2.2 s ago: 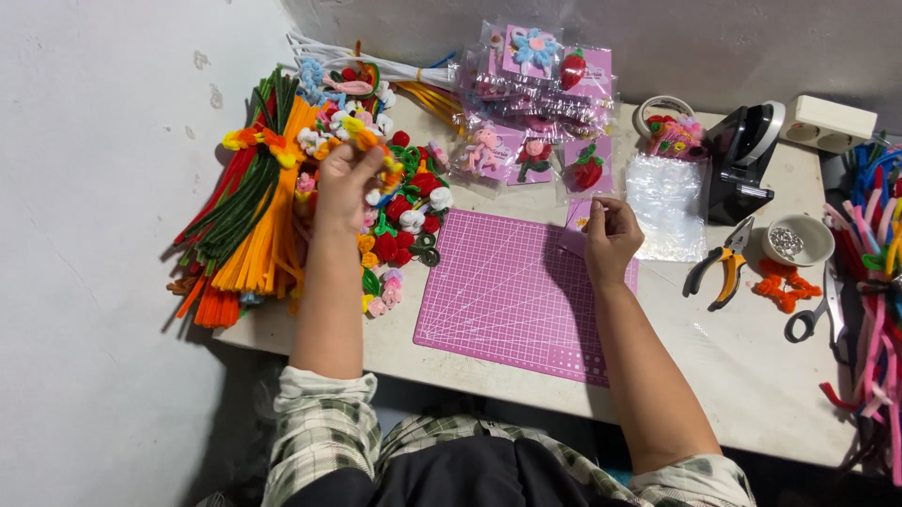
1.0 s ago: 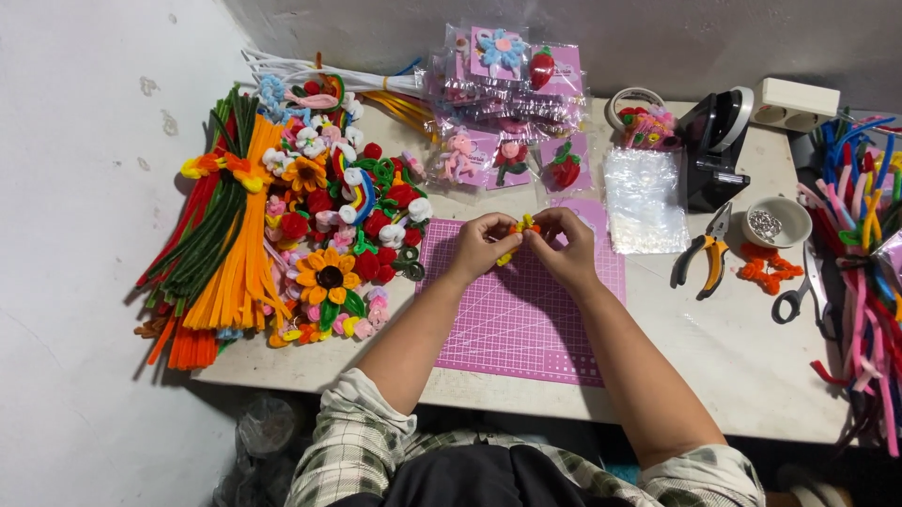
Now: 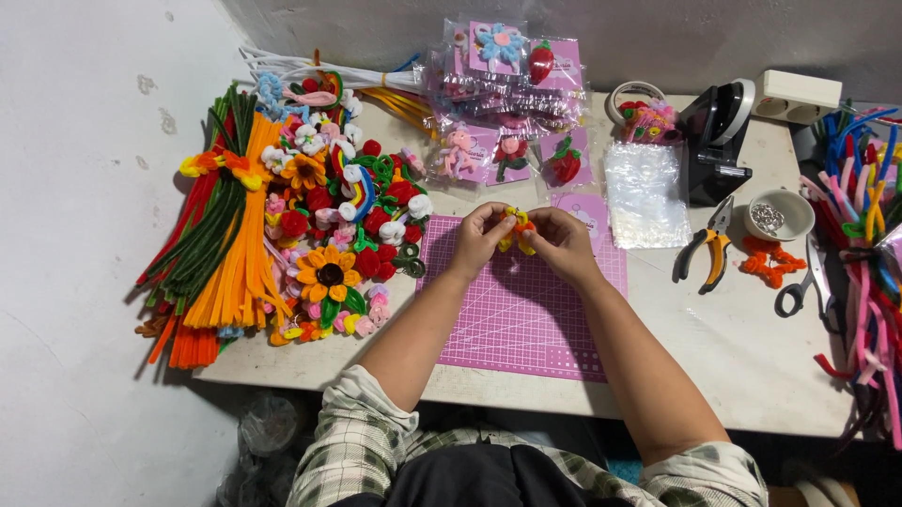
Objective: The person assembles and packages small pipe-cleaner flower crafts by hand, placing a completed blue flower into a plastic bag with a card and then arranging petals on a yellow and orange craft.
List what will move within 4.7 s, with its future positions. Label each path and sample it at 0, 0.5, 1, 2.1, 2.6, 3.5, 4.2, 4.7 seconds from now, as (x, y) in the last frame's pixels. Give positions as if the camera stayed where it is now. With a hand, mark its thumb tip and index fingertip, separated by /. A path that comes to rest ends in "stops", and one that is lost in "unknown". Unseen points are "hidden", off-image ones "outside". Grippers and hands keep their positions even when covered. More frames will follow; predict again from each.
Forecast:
yellow and orange pipe-cleaner craft: (517, 228) (515, 235) (519, 243) (517, 228) (513, 234) (509, 226) (514, 226) (524, 211)
left hand: (515, 216)/(514, 210) (525, 228)/(520, 216) (532, 245)/(529, 229) (519, 215)/(518, 217) (524, 223)/(523, 220) (505, 206)/(511, 205) (516, 221)/(510, 233) (521, 220)/(519, 218)
right hand: (521, 232)/(522, 213) (536, 225)/(528, 204) (535, 219)/(533, 218) (518, 239)/(526, 218) (529, 216)/(528, 224) (560, 198)/(557, 196) (538, 213)/(540, 223) (522, 226)/(533, 214)

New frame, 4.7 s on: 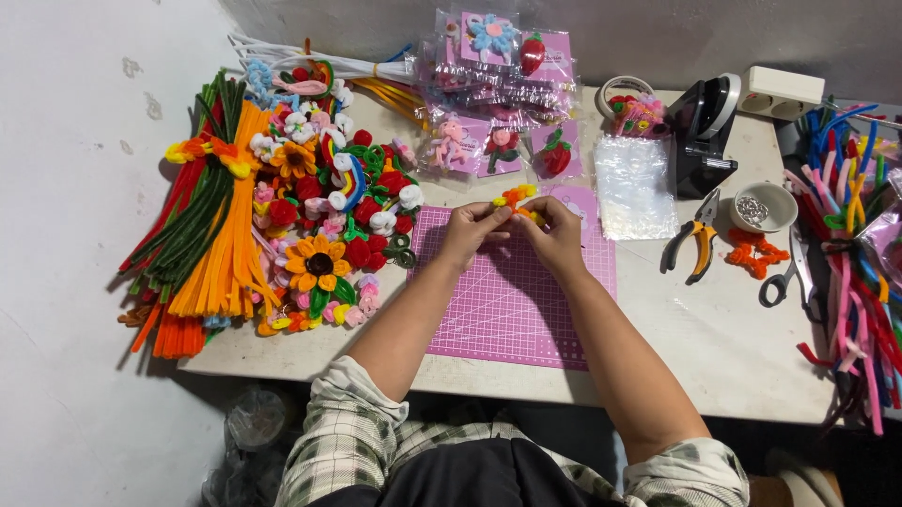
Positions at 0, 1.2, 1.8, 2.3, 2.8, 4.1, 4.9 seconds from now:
yellow and orange pipe-cleaner craft: (516, 201) (501, 203) (502, 209) (502, 206) (502, 204) (479, 190) (484, 195)
left hand: (513, 210)/(511, 209) (516, 216)/(511, 206) (513, 212)/(509, 208) (511, 208)/(505, 218) (508, 209)/(504, 219) (481, 190)/(482, 201) (487, 192)/(488, 202)
right hand: (514, 216)/(525, 204) (529, 209)/(520, 216) (542, 196)/(526, 209) (511, 217)/(510, 214) (515, 220)/(513, 213) (523, 224)/(525, 205) (530, 215)/(531, 211)

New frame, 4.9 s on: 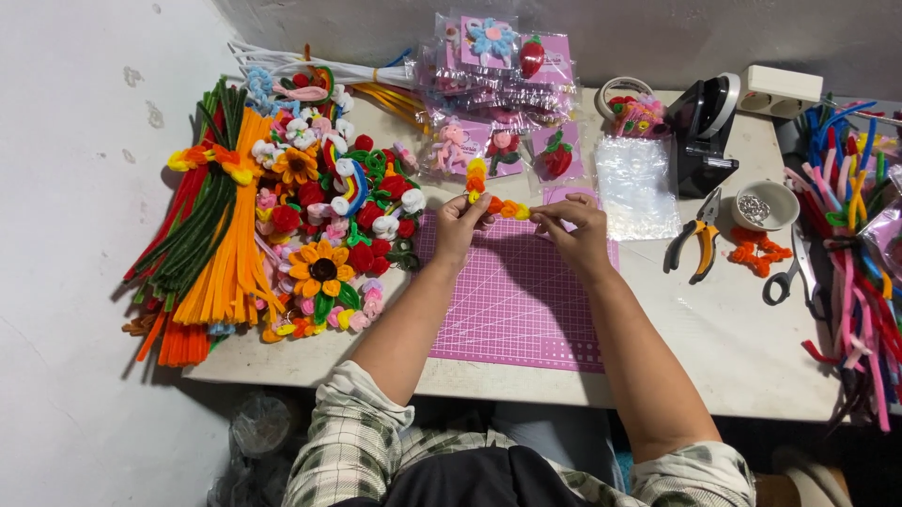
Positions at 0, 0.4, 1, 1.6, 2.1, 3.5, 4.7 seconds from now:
yellow and orange pipe-cleaner craft: (486, 197) (504, 207) (509, 205) (520, 228) (509, 232) stops
left hand: (489, 194)/(490, 204) (506, 209)/(503, 218) (514, 217)/(509, 227) (526, 230)/(520, 230) (518, 223)/(511, 226) (512, 213)/(505, 219) (518, 222)/(516, 210)
right hand: (533, 216)/(534, 212) (514, 228)/(520, 212) (512, 226)/(519, 218) (524, 217)/(528, 200) (510, 229)/(514, 211) (529, 213)/(526, 213) (528, 214)/(528, 215)

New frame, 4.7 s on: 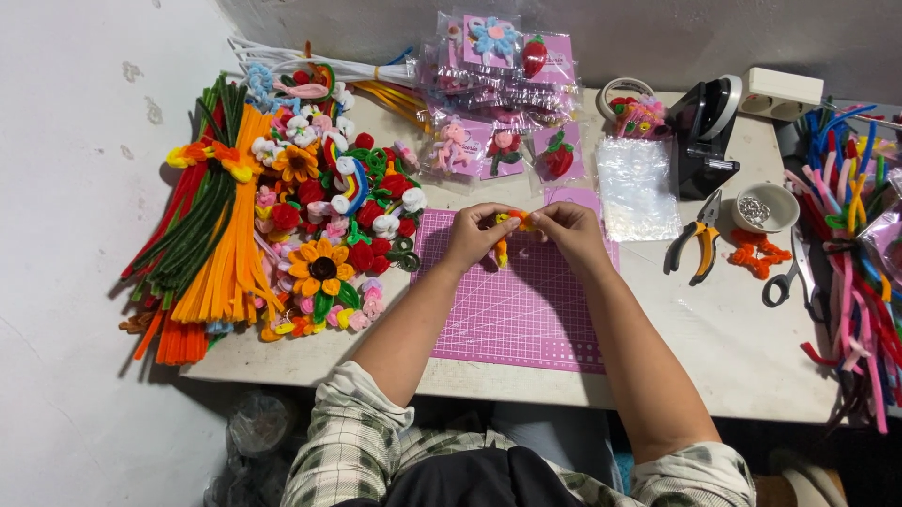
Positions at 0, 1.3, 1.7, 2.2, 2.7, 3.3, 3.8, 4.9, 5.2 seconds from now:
yellow and orange pipe-cleaner craft: (509, 228) (511, 239) (514, 238) (516, 242) (526, 228) (521, 235) (522, 238) (527, 233) (527, 231)
left hand: (519, 222)/(518, 210) (526, 238)/(517, 202) (526, 240)/(525, 223) (529, 246)/(524, 218) (524, 222)/(515, 221) (523, 221)/(516, 212) (524, 223)/(519, 220) (524, 224)/(519, 217) (517, 210)/(516, 220)
right hand: (529, 214)/(530, 215) (534, 216)/(524, 223) (530, 228)/(527, 223) (530, 225)/(526, 227) (522, 217)/(526, 220) (522, 233)/(520, 231) (523, 220)/(526, 222) (530, 215)/(530, 221) (534, 211)/(534, 219)

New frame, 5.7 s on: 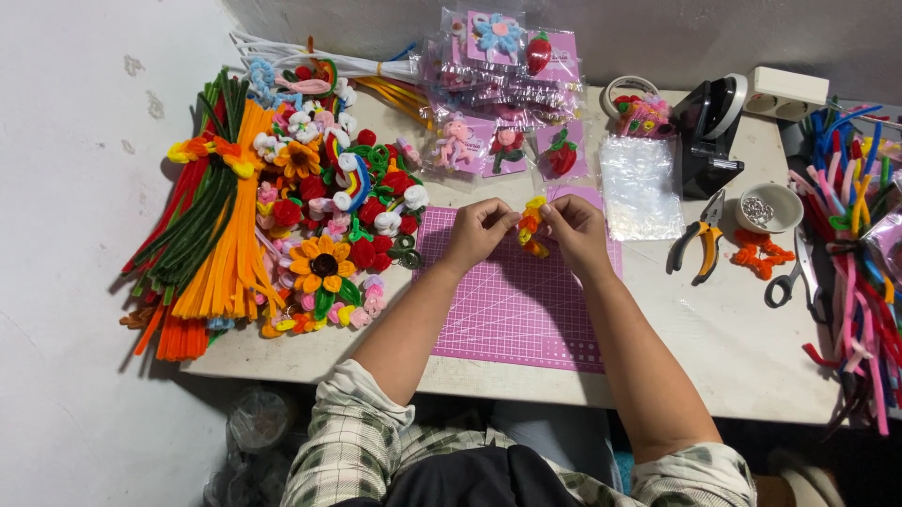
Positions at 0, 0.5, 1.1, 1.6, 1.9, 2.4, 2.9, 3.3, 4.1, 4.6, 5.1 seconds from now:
yellow and orange pipe-cleaner craft: (533, 227) (535, 225) (522, 224) (524, 224) (519, 222) (522, 232) (520, 235) (519, 237) (506, 244) (502, 235) (491, 219)
left hand: (521, 213)/(517, 223) (519, 211)/(517, 218) (525, 217)/(516, 216) (526, 217)/(518, 216) (521, 212)/(514, 214) (526, 218)/(521, 212) (526, 217)/(522, 211) (527, 219)/(524, 214) (528, 226)/(532, 223) (509, 206)/(519, 209) (477, 186)/(490, 189)
right hand: (542, 205)/(541, 213) (544, 201)/(543, 208) (521, 222)/(524, 219) (524, 220)/(525, 222) (535, 212)/(533, 227) (529, 219)/(527, 224) (523, 222)/(525, 226) (529, 218)/(530, 219) (523, 228)/(514, 215) (537, 208)/(534, 226) (505, 249)/(517, 227)

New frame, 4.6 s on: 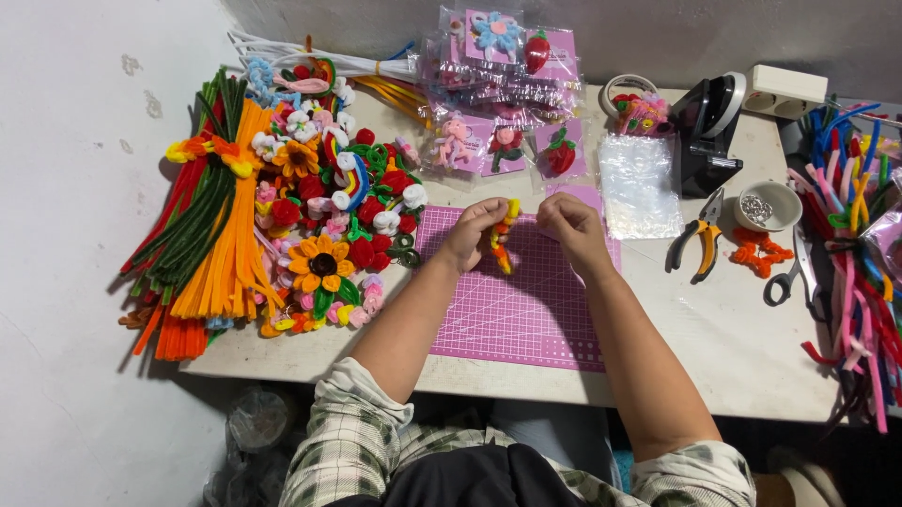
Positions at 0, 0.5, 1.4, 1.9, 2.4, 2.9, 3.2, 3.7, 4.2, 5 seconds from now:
yellow and orange pipe-cleaner craft: (502, 234) (491, 219) (519, 221) (512, 219) (513, 219) (523, 216) (527, 219) (516, 217) (515, 220) (500, 235)
left hand: (508, 205)/(518, 208) (476, 185)/(490, 188) (522, 219)/(516, 213) (518, 209)/(512, 208) (518, 209)/(512, 208) (513, 203)/(511, 206) (527, 221)/(520, 215) (523, 211)/(518, 206) (523, 211)/(516, 212) (527, 226)/(529, 222)
right hand: (537, 207)/(533, 225) (504, 248)/(516, 226) (516, 220)/(523, 219) (530, 211)/(531, 223) (519, 221)/(520, 224) (526, 212)/(529, 220) (527, 213)/(530, 220) (522, 216)/(519, 230) (516, 222)/(521, 225) (523, 232)/(524, 217)

